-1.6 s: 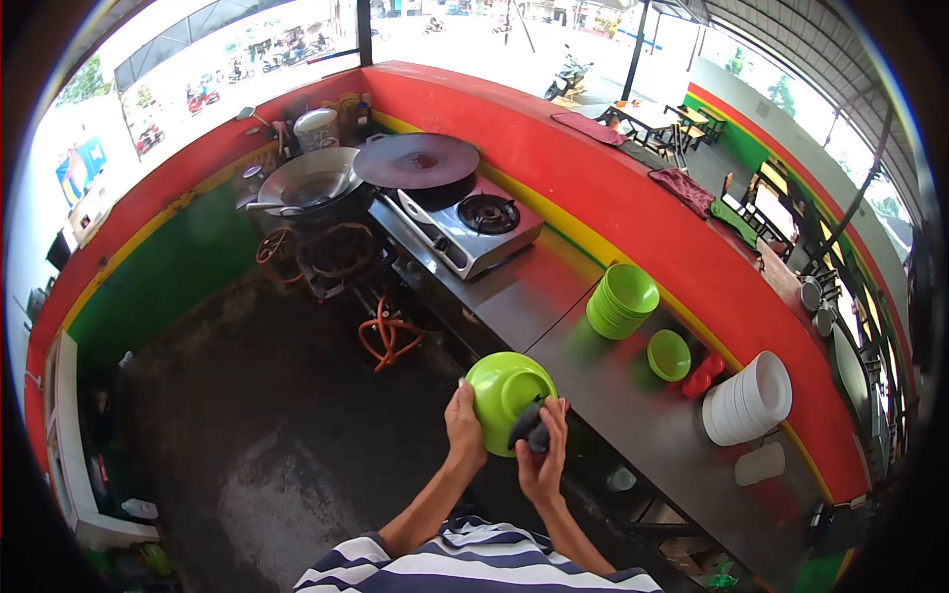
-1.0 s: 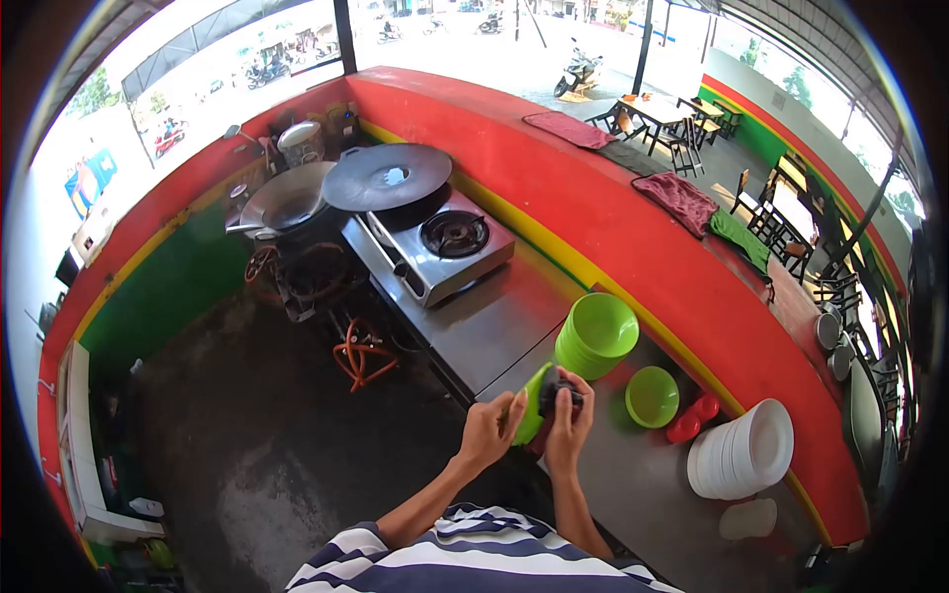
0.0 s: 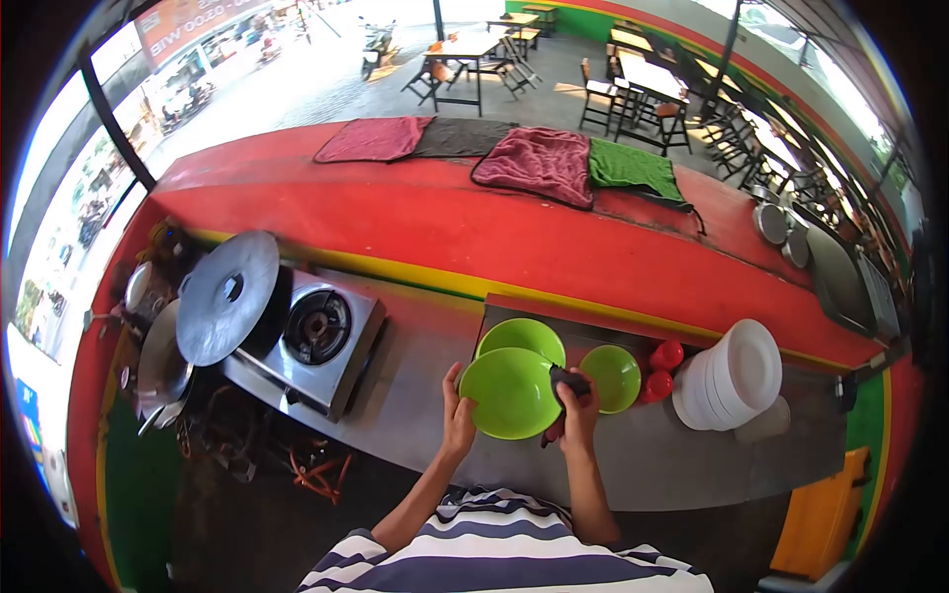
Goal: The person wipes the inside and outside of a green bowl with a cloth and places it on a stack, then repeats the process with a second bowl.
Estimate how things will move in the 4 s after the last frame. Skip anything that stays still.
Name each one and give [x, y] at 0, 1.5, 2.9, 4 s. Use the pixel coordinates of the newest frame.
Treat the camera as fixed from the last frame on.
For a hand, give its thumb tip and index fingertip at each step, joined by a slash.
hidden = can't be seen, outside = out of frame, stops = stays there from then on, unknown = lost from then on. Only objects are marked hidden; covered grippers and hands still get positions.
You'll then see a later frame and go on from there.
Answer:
green plastic bowl: [510, 393] [523, 361] stops
green plastic bowl: [609, 378] [609, 378] [643, 459] [642, 529]
pink and black cloth: [566, 397] [631, 445] [655, 498] [636, 547]
left hand: [475, 396]/[466, 364] [595, 397]/[569, 390] [635, 490]/[619, 467] [617, 551]/[612, 530]
right hand: [559, 385]/[572, 371] [638, 420]/[643, 413] [664, 471]/[662, 460] [633, 562]/[628, 542]

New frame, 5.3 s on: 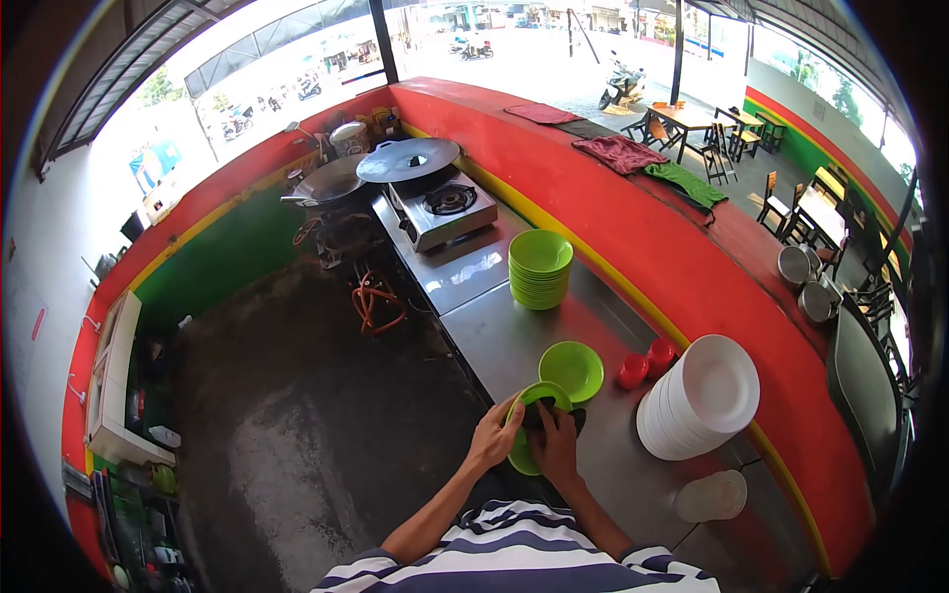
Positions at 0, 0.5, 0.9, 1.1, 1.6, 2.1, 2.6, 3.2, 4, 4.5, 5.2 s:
green plastic bowl: [538, 424] [553, 423] [547, 427] [549, 430] [561, 432] [556, 435] [555, 430] [553, 431] [562, 440] [555, 429] [559, 428]
pink and black cloth: [540, 418] [540, 424] [548, 442] [559, 447] [552, 444] [563, 440] [537, 456] [535, 474] [547, 484] stops
left hand: [520, 405]/[520, 393] [527, 405]/[530, 396] [524, 409]/[527, 397] [525, 411]/[529, 400] [534, 416]/[539, 401] [531, 418]/[534, 403] [525, 416]/[531, 401] [518, 418]/[527, 406] [544, 439]/[543, 419] [535, 432]/[535, 412] [533, 424]/[542, 405]
right hand: [533, 435]/[541, 401] [530, 429]/[557, 404] [541, 454]/[558, 425] [554, 447]/[572, 423] [538, 467]/[543, 444] [546, 469]/[557, 438] [520, 489]/[534, 441] [514, 495]/[527, 464] [535, 488]/[543, 466] [535, 479]/[537, 455] [545, 484]/[543, 461]

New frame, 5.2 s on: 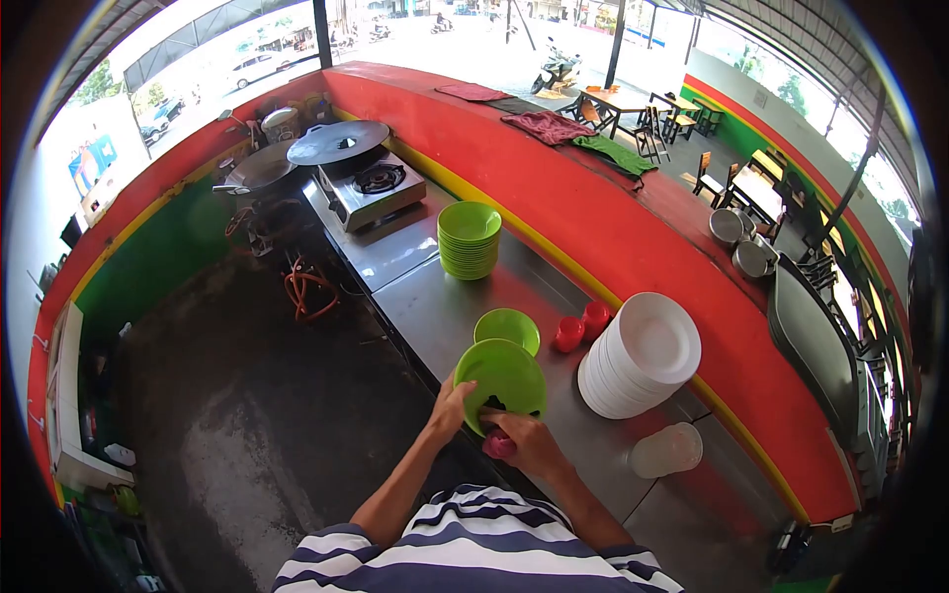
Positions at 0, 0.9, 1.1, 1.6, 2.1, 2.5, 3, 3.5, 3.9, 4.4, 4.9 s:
green plastic bowl: [500, 385] [509, 383] [506, 387] [509, 385] [506, 384] [506, 396] [506, 421] [528, 414] [526, 409] [509, 364] [488, 315]
pink and black cloth: [498, 437] [501, 435] [497, 440] [498, 439] [498, 436] [513, 431] [505, 419] [504, 436] [518, 413] [496, 377] [489, 318]
left hand: [473, 384]/[480, 365] [487, 393]/[487, 367] [477, 387]/[486, 366] [488, 396]/[488, 365] [491, 397]/[479, 355] [483, 386]/[490, 367] [488, 397]/[495, 381] [509, 397]/[516, 382] [509, 387]/[513, 373] [488, 350]/[494, 337] [471, 301]/[477, 291]
right hand: [494, 444]/[488, 419] [490, 448]/[490, 415] [491, 451]/[485, 421] [487, 451]/[488, 420] [485, 445]/[489, 410] [496, 451]/[500, 410] [500, 415]/[511, 389] [495, 438]/[506, 409] [506, 417]/[523, 389] [484, 389]/[487, 366] [483, 329]/[483, 313]

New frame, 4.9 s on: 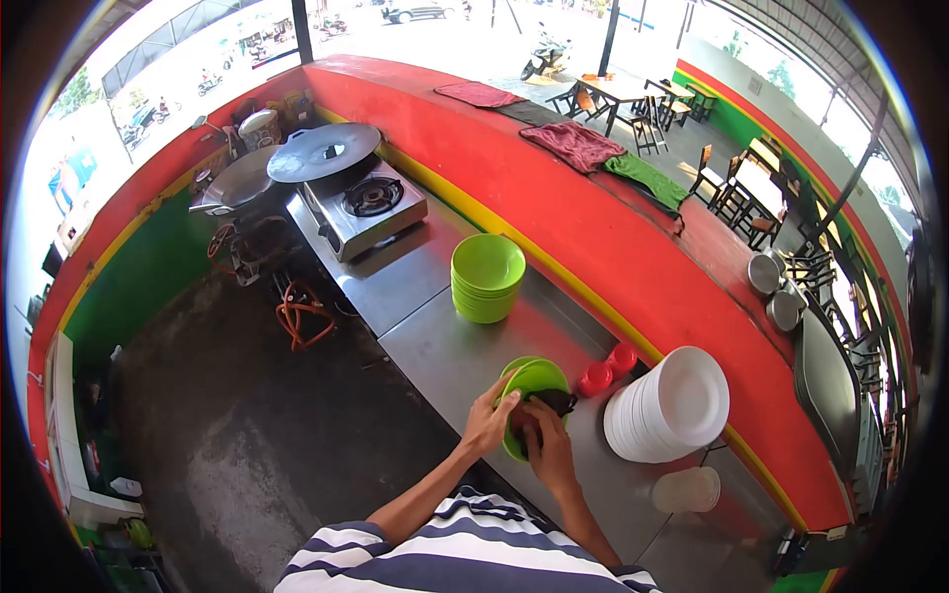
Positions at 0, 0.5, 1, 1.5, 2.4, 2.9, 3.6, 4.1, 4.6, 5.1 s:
green plastic bowl: [532, 408] [525, 395] [531, 388] [525, 413] [510, 405] [519, 393] [523, 407] [529, 421] [536, 395] [517, 430]
pink and black cloth: [535, 414] [520, 394] [507, 413] [515, 409] [497, 401] [502, 415] [544, 390] [556, 397] [566, 409] [556, 418]
left hand: [513, 392]/[516, 372] [510, 378]/[515, 366] [509, 372]/[516, 361] [509, 389]/[519, 378] [488, 376]/[503, 374] [497, 369]/[509, 360] [511, 384]/[517, 372] [514, 404]/[531, 380] [516, 394]/[524, 362] [534, 399]/[538, 392]
right hand: [529, 426]/[529, 408] [515, 388]/[519, 369] [502, 420]/[508, 396] [507, 406]/[521, 388] [490, 404]/[497, 379] [497, 419]/[506, 394] [539, 390]/[557, 368] [546, 391]/[564, 363] [560, 391]/[584, 385] [549, 414]/[563, 385]

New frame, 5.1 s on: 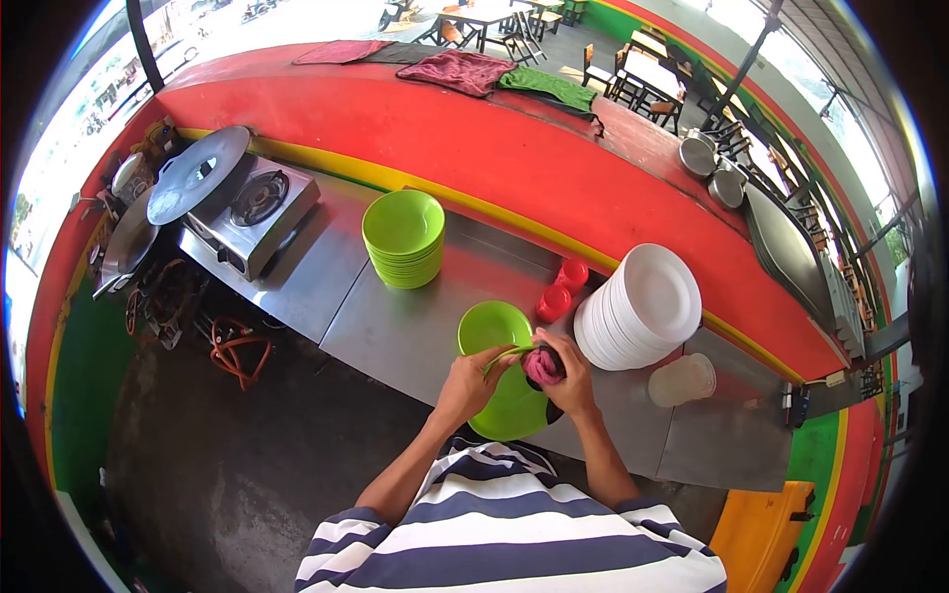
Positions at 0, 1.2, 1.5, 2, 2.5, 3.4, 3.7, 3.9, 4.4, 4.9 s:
green plastic bowl: [509, 396] [530, 378] [509, 406] [523, 399] [529, 454] [422, 354] [395, 249] [391, 225] [397, 218] [398, 213]
pink and black cloth: [544, 368] [584, 372] [548, 380] [581, 400] [582, 466] [424, 396] [395, 280] [407, 271] [415, 257] [442, 285]
left hand: [514, 357]/[513, 347] [496, 366]/[507, 367] [512, 379]/[509, 381] [489, 369]/[488, 396] [523, 435]/[522, 448] [392, 314]/[408, 331] [355, 238]/[357, 234] [355, 239]/[362, 230] [366, 232]/[376, 228] [390, 249]/[400, 233]
right hand: [533, 366]/[540, 332] [607, 345]/[596, 335] [533, 377]/[544, 344] [596, 391]/[589, 375] [600, 439]/[590, 433] [402, 388]/[446, 358] [396, 261]/[430, 241] [431, 238]/[431, 230] [427, 220]/[438, 218] [450, 254]/[459, 250]

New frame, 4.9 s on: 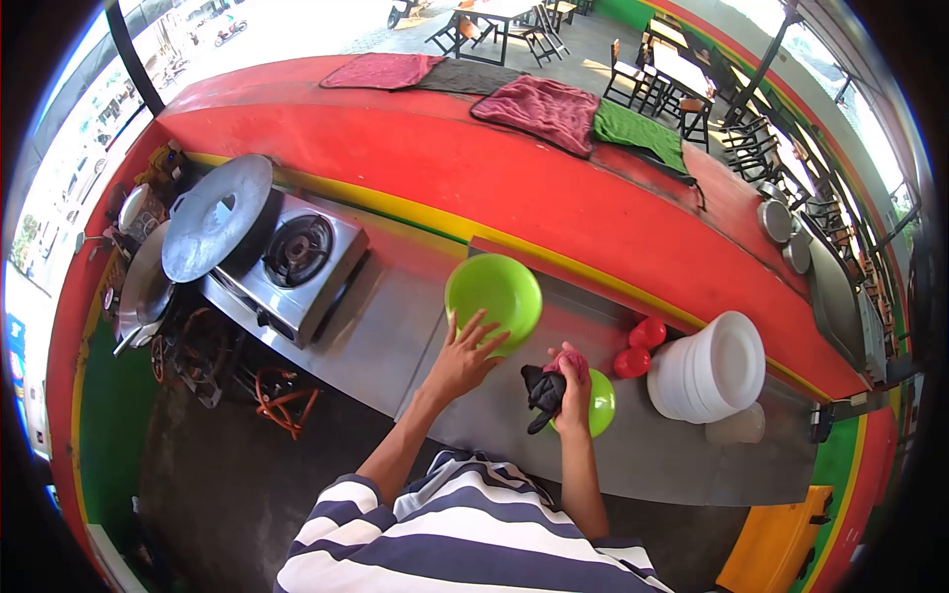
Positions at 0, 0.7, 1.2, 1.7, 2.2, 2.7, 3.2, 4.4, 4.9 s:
green plastic bowl: [595, 403] [589, 406] [593, 417] [599, 442] [625, 445] [636, 456] [634, 456] [630, 470] [636, 469]
pink and black cloth: [553, 385] [607, 450] [613, 449] [644, 436] [607, 451] [615, 451] [610, 463] [627, 458] [611, 488]
left hand: [497, 351]/[509, 335] [568, 421]/[547, 394] [563, 430]/[551, 398] [572, 436]/[566, 411] [598, 439]/[590, 418] [615, 443]/[608, 425] [606, 443]/[600, 426] [608, 456]/[597, 437] [604, 453]/[595, 434]
right hand: [564, 356]/[566, 342] [608, 432]/[616, 422] [615, 427]/[612, 424] [657, 428]/[661, 414] [603, 459]/[615, 432] [603, 454]/[621, 428] [600, 474]/[614, 444] [623, 459]/[633, 438] [601, 495]/[611, 466]

